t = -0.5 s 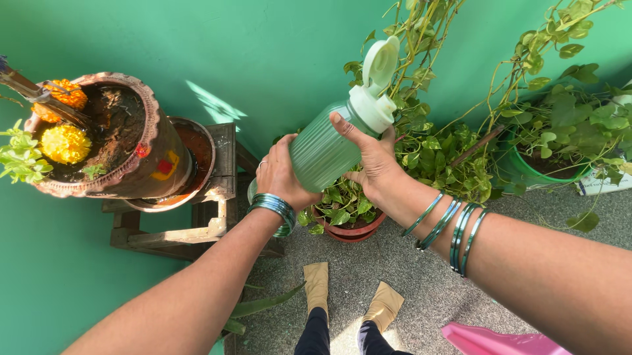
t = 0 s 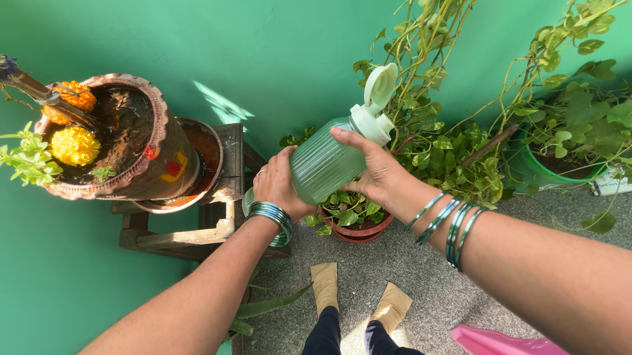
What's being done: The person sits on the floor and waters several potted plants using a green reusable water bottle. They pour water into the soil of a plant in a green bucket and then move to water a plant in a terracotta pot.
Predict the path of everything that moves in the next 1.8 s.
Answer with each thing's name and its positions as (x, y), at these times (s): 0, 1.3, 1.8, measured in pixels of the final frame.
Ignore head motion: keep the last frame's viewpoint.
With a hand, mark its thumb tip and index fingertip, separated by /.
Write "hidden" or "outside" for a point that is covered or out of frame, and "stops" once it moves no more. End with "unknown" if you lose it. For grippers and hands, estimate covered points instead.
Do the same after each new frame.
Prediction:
green ribbed water bottle: (333, 158) (346, 163) (349, 150)
left hand: (314, 206)/(291, 146) (325, 216)/(316, 131) (328, 201)/(318, 133)
right hand: (338, 132)/(335, 133) (359, 131)/(347, 136) (362, 116)/(354, 123)

